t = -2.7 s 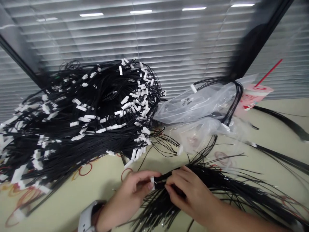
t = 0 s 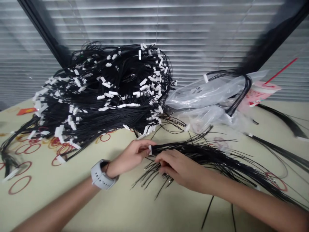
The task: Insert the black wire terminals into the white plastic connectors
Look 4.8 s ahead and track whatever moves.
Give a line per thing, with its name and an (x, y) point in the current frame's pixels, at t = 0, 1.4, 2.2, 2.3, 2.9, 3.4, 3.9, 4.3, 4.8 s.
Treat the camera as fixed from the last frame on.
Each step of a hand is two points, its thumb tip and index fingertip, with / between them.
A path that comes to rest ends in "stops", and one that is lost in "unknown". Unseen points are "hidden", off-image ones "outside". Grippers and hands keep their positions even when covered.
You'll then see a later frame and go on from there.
left hand: (153, 150)/(158, 145) (151, 150)/(152, 147) (149, 152)/(151, 149) (150, 153)/(152, 150) (151, 151)/(153, 148) (151, 152)/(154, 150) (151, 153)/(154, 150) (152, 147)/(154, 142) (151, 149)/(154, 142)
right hand: (163, 169)/(160, 170) (161, 155)/(159, 159) (160, 160)/(159, 162) (160, 158)/(159, 161) (159, 153)/(158, 160) (161, 156)/(160, 160) (159, 156)/(159, 159) (168, 142)/(164, 146) (164, 150)/(155, 144)

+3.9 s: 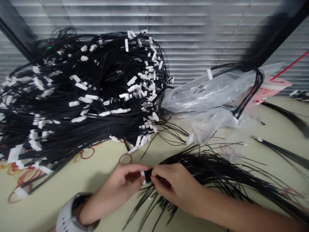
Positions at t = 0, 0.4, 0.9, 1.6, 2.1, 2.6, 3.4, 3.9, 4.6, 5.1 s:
white connector with black wires: (144, 177) (144, 167) (144, 170) (145, 171) (145, 174) (146, 176) (144, 174) (144, 174) (146, 183) (144, 172)
left hand: (146, 175)/(151, 167) (147, 167)/(150, 158) (146, 171)/(150, 159) (147, 173)/(152, 161) (148, 175)/(153, 164) (148, 177)/(155, 165) (146, 173)/(150, 161) (147, 175)/(152, 164) (149, 185)/(158, 175) (148, 172)/(152, 161)
right hand: (157, 179)/(157, 182) (168, 162)/(163, 166) (163, 173)/(150, 163) (162, 170)/(161, 168) (165, 176)/(162, 175) (162, 175)/(158, 172) (163, 177)/(150, 175) (159, 174)/(153, 166) (157, 182)/(152, 184) (163, 184)/(159, 184)

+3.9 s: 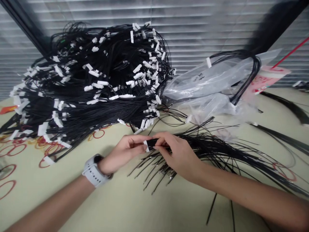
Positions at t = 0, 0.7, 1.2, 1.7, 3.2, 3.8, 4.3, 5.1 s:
white connector with black wires: (147, 146) (149, 152) (147, 145) (146, 143) (146, 143) stops
left hand: (150, 146)/(154, 140) (151, 154)/(159, 148) (150, 145)/(153, 138) (149, 143)/(152, 137) (148, 143)/(152, 137) (149, 145)/(154, 138) stops
right hand: (159, 145)/(155, 139) (158, 151)/(154, 152) (163, 152)/(160, 154) (162, 148)/(160, 150) (160, 144)/(159, 146) (157, 146)/(158, 149) (166, 143)/(161, 139) (161, 147)/(152, 137)

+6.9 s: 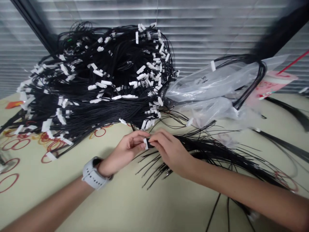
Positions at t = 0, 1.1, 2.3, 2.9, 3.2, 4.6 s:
white connector with black wires: (147, 144) (146, 145) (146, 145) (146, 146) (147, 145) (261, 99)
left hand: (149, 144)/(151, 136) (148, 145)/(151, 138) (149, 146)/(152, 138) (149, 145)/(153, 138) (149, 145)/(152, 136) (175, 145)/(181, 147)
right hand: (157, 144)/(151, 145) (159, 161)/(157, 159) (157, 145)/(157, 148) (157, 147)/(158, 150) (156, 148)/(157, 150) outside

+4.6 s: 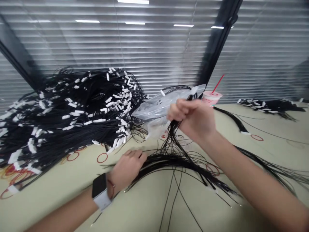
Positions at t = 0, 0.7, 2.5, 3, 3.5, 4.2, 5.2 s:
white connector with black wires: (176, 119) (221, 12) (207, 134) stops
bunch of loose black wires: (164, 161) (167, 164) (161, 164) (162, 167) (157, 165) (153, 166) (154, 164)
left hand: (137, 160)/(145, 161) (165, 172)/(161, 152) (132, 174)/(136, 162) (132, 173)/(138, 169) (140, 182)/(145, 187) (128, 196)/(140, 195) unknown

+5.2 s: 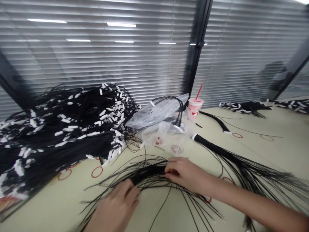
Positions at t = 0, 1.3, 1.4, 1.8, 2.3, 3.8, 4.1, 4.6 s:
bunch of loose black wires: (150, 172) (152, 173) (154, 173) (154, 171) (152, 171) (159, 170) (150, 170) (150, 174)
red rubber band: (205, 195) (205, 195) (205, 195) (205, 195) (205, 195) (211, 193) (206, 183) (237, 184)
right hand: (167, 174)/(166, 177) (165, 169)/(164, 171) (166, 167)/(165, 169) (169, 170)/(165, 171) (165, 169)/(164, 173) (209, 183)/(204, 184) (204, 177)/(203, 183) (238, 177)/(229, 173)

